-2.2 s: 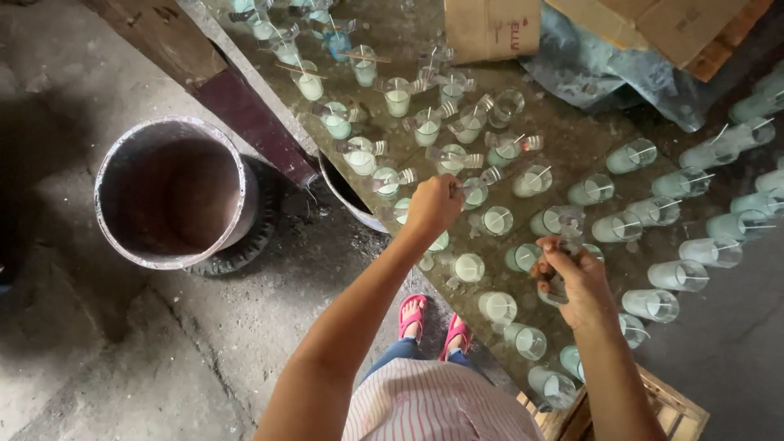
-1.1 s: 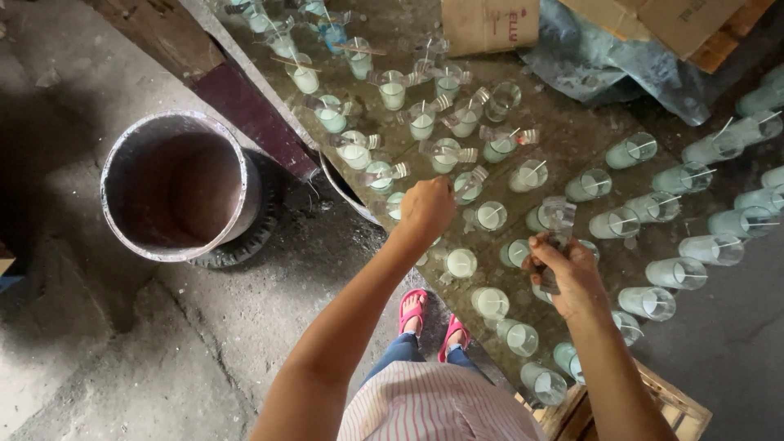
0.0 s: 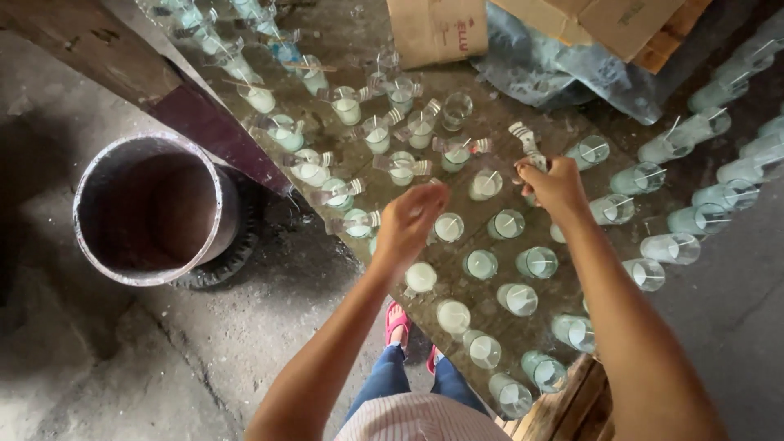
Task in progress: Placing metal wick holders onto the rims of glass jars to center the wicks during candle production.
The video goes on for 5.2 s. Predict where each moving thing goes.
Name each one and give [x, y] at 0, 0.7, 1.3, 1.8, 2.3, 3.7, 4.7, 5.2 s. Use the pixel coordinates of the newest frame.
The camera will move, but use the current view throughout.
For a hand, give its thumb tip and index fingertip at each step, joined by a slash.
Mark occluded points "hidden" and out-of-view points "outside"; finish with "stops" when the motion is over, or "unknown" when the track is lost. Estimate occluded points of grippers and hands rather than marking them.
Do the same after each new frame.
metal wick holder strip: [529, 147] [505, 162] [494, 181] stops
metal wick holder strip: hidden hidden hidden [515, 233] [567, 194] [599, 144] stops
small bunch of metal wick holders: [537, 178] [520, 177] [486, 214] [486, 211] [469, 205] [443, 228] [448, 233] [449, 232]
left hand: [444, 204]/[446, 188] [412, 248]/[417, 233] [497, 214]/[497, 206] [507, 202]/[501, 199] [487, 205]/[488, 198] [449, 219]/[447, 216] [457, 222]/[455, 221] [459, 224]/[457, 222]
right hand: [520, 172]/[518, 170] [510, 175]/[515, 182] [480, 231]/[478, 236] [517, 223]/[514, 223] [583, 192]/[574, 190] [620, 164]/[613, 160] stops

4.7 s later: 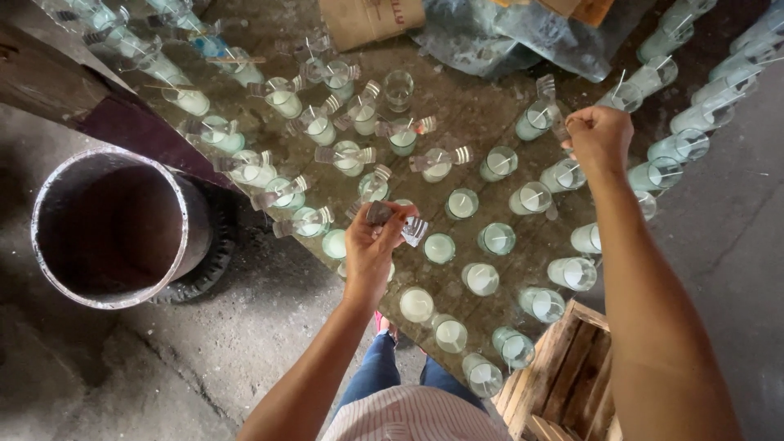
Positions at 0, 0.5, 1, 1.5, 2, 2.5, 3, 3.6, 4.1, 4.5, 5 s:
metal wick holder strip: hidden hidden hidden hidden [471, 205] [507, 157] [505, 153] [499, 154] stops
small bunch of metal wick holders: [396, 222] [397, 221] [400, 225] [426, 215] [440, 205] [430, 233] [428, 236] [431, 236] [450, 215] [458, 199] [460, 199]
left hand: [403, 210]/[402, 209] [405, 211]/[405, 210] [408, 215]/[406, 213] [441, 199]/[438, 193] [453, 201]/[454, 195] [438, 219]/[437, 211] [436, 224]/[434, 214] [436, 225]/[438, 215] [434, 201]/[450, 193] [425, 227]/[431, 210] [404, 243]/[413, 227]
right hand: [573, 126]/[566, 122] [572, 126]/[566, 122] [566, 126]/[559, 124] [475, 201]/[471, 190] [493, 222]/[491, 201] [540, 162]/[531, 153] [538, 157]/[533, 147] [529, 158]/[522, 153] [468, 238]/[462, 217] [493, 206]/[479, 196] [493, 203]/[480, 198]

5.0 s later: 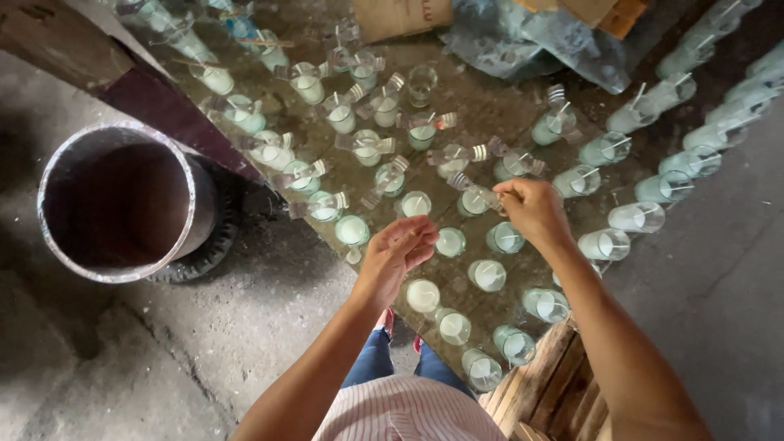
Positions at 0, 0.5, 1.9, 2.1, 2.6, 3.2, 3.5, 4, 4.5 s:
left hand: [417, 230]/[426, 216] [428, 236]/[439, 223] [467, 323]/[476, 309] [506, 324]/[507, 313] [596, 320]/[595, 314] [736, 211]/[735, 203] outside outside outside
right hand: [505, 200]/[493, 194] [502, 197]/[489, 194] [627, 259]/[614, 238] [622, 264]/[607, 259] [624, 293]/[607, 287] [733, 189]/[721, 180] outside outside outside

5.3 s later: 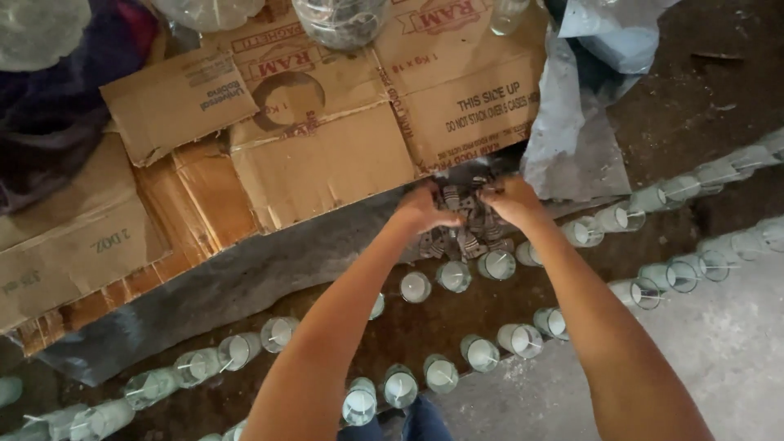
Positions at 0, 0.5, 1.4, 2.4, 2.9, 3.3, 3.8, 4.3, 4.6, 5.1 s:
large bunch of metal wick holders: [467, 211] [454, 209] [512, 193] outside outside outside outside outside outside outside
clump of metal wick holders: hidden hidden hidden hidden hidden hidden outside [41, 273] [60, 268] outside
left hand: [461, 219]/[435, 192] [463, 224]/[443, 189] [512, 198]/[509, 172] outside outside outside outside outside outside outside
right hand: [480, 193]/[484, 200] [457, 201]/[473, 190] [524, 188]/[537, 172] outside outside outside outside [35, 276]/[45, 254] [60, 249]/[59, 240] outside

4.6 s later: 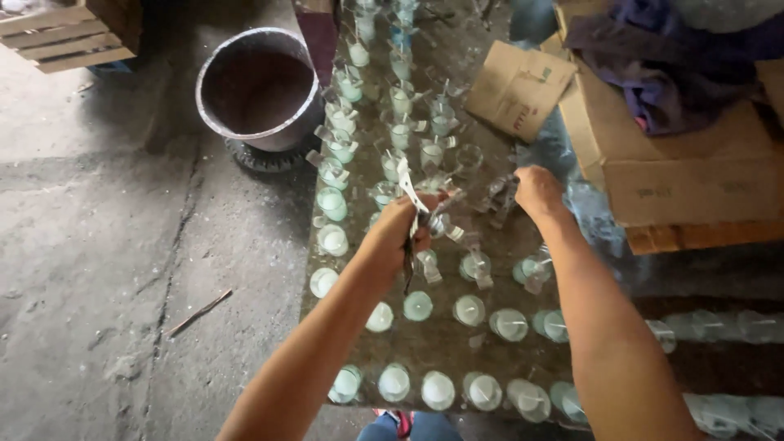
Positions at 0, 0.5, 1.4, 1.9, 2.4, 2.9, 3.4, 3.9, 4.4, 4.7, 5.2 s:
large bunch of metal wick holders: [419, 218] [451, 207] [352, 270] [305, 294] [299, 295] [305, 292] [320, 282] [324, 292] [317, 293] [314, 300] [308, 300]
metal wick holder strip: hidden hidden [383, 179] [308, 209] [309, 207] [323, 204] stops
metal wick holder strip: hidden hidden hidden hidden hidden hidden hidden [359, 269] [383, 253] [413, 229] [393, 222]
left hand: [429, 204]/[436, 206] [464, 210]/[473, 197] [380, 257]/[384, 263] [332, 283]/[333, 283] [327, 279]/[326, 278] [330, 278]/[336, 276] [338, 267]/[343, 266] [348, 283]/[348, 281] [350, 270]/[347, 278] [349, 279]/[344, 291] [328, 283]/[336, 289]
right hand: [522, 181]/[515, 174] [463, 172]/[473, 143] [405, 201]/[413, 188] [340, 212]/[340, 207] [340, 211]/[340, 205] [350, 205]/[349, 200] [372, 210]/[369, 206] [359, 264]/[354, 243] [402, 246]/[396, 234] [415, 242]/[412, 232] [407, 238]/[405, 231]

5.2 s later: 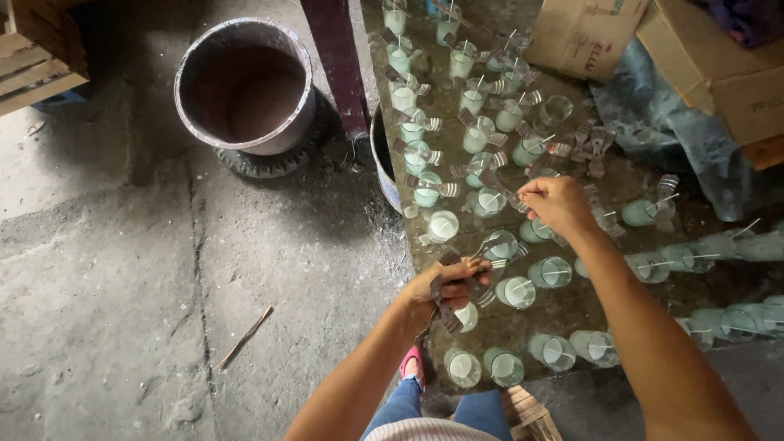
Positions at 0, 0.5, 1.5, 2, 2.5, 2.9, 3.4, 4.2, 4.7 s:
large bunch of metal wick holders: [459, 287] [446, 283] [409, 284] [393, 290] [411, 292] [438, 290] [422, 296] [404, 292] [399, 295]
metal wick holder strip: [501, 189] [490, 199] stops
metal wick holder strip: hidden hidden [461, 229] [443, 225] stops
left hand: [476, 264]/[486, 268] [466, 261]/[477, 263] [423, 252]/[438, 235] [408, 258]/[423, 242] [426, 268]/[444, 257] [470, 273]/[485, 266] [446, 268]/[465, 264] [430, 259]/[446, 254] [417, 253]/[433, 248]
right hand: [526, 200]/[518, 195] [513, 196]/[508, 201] [490, 223]/[489, 218] [479, 225]/[477, 221] [479, 218]/[470, 203] [532, 230]/[522, 222] [527, 234]/[521, 226] [529, 244]/[530, 243] [496, 284]/[493, 283]

